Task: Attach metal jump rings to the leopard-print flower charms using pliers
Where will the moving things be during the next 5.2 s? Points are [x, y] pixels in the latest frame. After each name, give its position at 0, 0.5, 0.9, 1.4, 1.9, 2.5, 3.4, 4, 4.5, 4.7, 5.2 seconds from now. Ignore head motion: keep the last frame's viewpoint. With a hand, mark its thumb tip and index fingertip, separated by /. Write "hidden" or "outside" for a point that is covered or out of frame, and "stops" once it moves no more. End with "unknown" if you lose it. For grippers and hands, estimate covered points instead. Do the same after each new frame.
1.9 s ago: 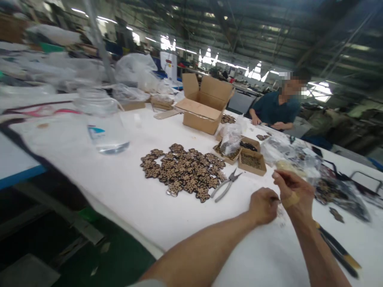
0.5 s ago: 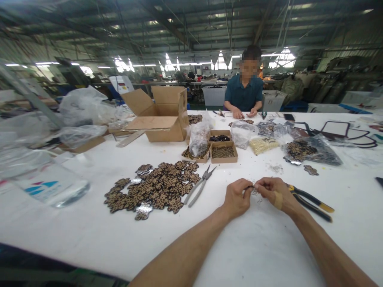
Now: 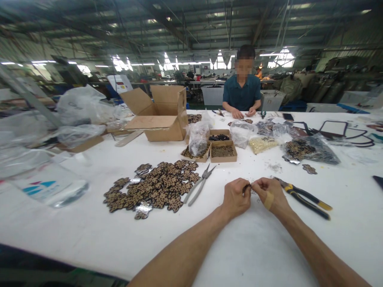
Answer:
leopard-print flower charm: [247, 187] [242, 183] [242, 182] [240, 181] [242, 183] [244, 186] [245, 187] [249, 193] [248, 193] stops
left hand: [249, 189]/[252, 189] [245, 183]/[247, 184] [244, 183]/[246, 184] [244, 181]/[246, 182] [244, 184]/[246, 184] [248, 187]/[250, 187] [250, 188]/[252, 186] [256, 192]/[255, 192] [255, 190]/[254, 190] [256, 192]/[255, 192] [253, 190]/[253, 190]
right hand: [252, 186]/[256, 190] [270, 191]/[270, 192] [275, 175]/[275, 174] [283, 174]/[283, 171] [282, 176]/[283, 178] [256, 184]/[258, 186] [256, 186]/[256, 182] [257, 187]/[255, 190] [258, 187]/[256, 189] [258, 188]/[257, 189] [267, 188]/[269, 183]

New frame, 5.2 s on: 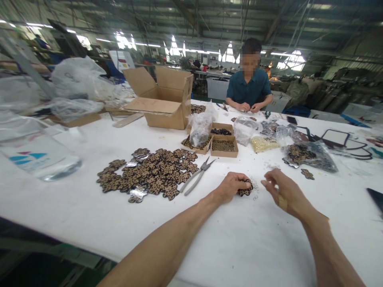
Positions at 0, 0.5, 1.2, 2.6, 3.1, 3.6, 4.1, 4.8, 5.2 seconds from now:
leopard-print flower charm: [245, 188] [240, 181] [245, 192] [236, 174] [234, 173] [235, 175] stops
yellow and black pliers: [293, 204] [292, 203] [268, 184] [276, 177] [258, 178] [251, 178] stops
left hand: [253, 187]/[252, 187] [246, 177]/[244, 177] [253, 190]/[253, 191] [242, 172]/[241, 174] [239, 174]/[241, 174] [240, 176]/[242, 175] [240, 177]/[243, 176] stops
right hand: [266, 186]/[269, 182] [282, 197]/[288, 197] [256, 187]/[260, 181] [268, 180]/[268, 166] [264, 185]/[260, 166] [265, 185]/[257, 165] stops

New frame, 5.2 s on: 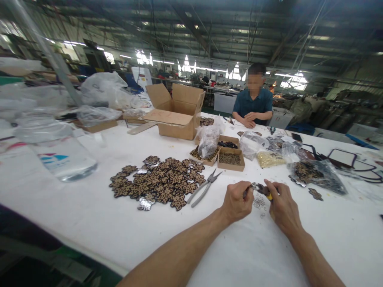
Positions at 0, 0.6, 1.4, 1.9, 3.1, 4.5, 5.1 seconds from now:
leopard-print flower charm: [248, 189] [248, 191] [247, 189] [256, 193] [262, 204] [265, 205] [270, 212]
yellow and black pliers: [266, 191] [268, 194] [273, 191] [280, 191] [283, 195] [283, 196] [285, 202]
left hand: [252, 192]/[255, 190] [253, 192]/[255, 193] [251, 191]/[253, 191] [257, 197]/[259, 196] [265, 207]/[267, 208] [267, 210]/[270, 209] [273, 217]/[276, 217]
right hand: [276, 200]/[266, 180] [276, 200]/[266, 186] [277, 198]/[273, 179] [269, 193]/[269, 190] [272, 200]/[272, 200] [274, 207]/[272, 203] [279, 214]/[276, 209]

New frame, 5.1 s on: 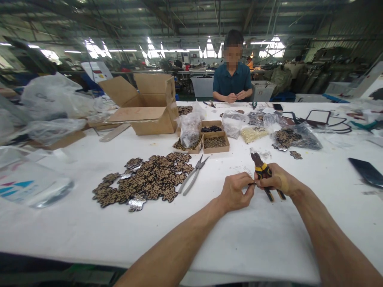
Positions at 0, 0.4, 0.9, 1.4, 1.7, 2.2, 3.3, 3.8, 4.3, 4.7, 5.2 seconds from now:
leopard-print flower charm: [251, 184] [247, 183] [248, 182] [239, 176] [231, 175] [229, 173] [232, 174] [231, 173] [238, 176] [244, 179] [243, 179]
yellow and black pliers: [263, 171] [262, 168] [262, 168] [263, 164] [253, 168] [250, 170] [254, 169] [252, 169] [257, 169] [260, 168] [262, 167]
left hand: [253, 187]/[256, 187] [250, 185]/[253, 185] [251, 185]/[253, 184] [243, 178]/[244, 177] [236, 173]/[237, 172] [234, 172]/[235, 172] [237, 176]/[238, 176] [235, 175]/[237, 175] [240, 177]/[241, 178] [246, 183]/[249, 180] [246, 182]/[248, 181]
right hand: [258, 184]/[256, 180] [255, 181]/[254, 178] [255, 180]/[254, 177] [256, 170]/[256, 168] [256, 173]/[250, 161] [255, 175]/[247, 161] [259, 172]/[250, 165] [255, 172]/[248, 162] [244, 173]/[248, 172] [249, 175]/[251, 174] [251, 175]/[253, 175]

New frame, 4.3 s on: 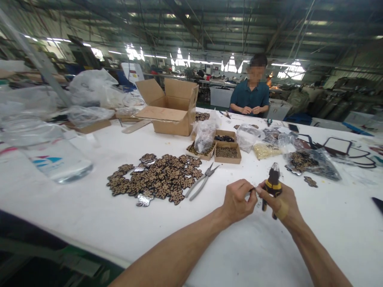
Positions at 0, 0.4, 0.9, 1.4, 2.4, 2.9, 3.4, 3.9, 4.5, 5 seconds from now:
leopard-print flower charm: [252, 190] [258, 194] [257, 194] [259, 196] [259, 196] [259, 197] [259, 195] [248, 184] stops
yellow and black pliers: [273, 187] [276, 186] [278, 186] [276, 186] [279, 187] [275, 188] [277, 189] [270, 184] [264, 188] [265, 186]
left hand: [254, 192]/[255, 193] [260, 199]/[263, 197] [260, 198]/[262, 198] [261, 199]/[263, 200] [262, 200]/[263, 199] [261, 201]/[263, 200] [262, 200]/[264, 198] [252, 187]/[253, 185] stops
right hand: [259, 188]/[262, 188] [263, 191]/[265, 191] [265, 192]/[267, 192] [265, 193]/[266, 193] [269, 196]/[268, 194] [267, 197]/[267, 196] [266, 195]/[265, 193] [270, 190]/[266, 177] [266, 195]/[260, 176] [269, 194]/[262, 176]

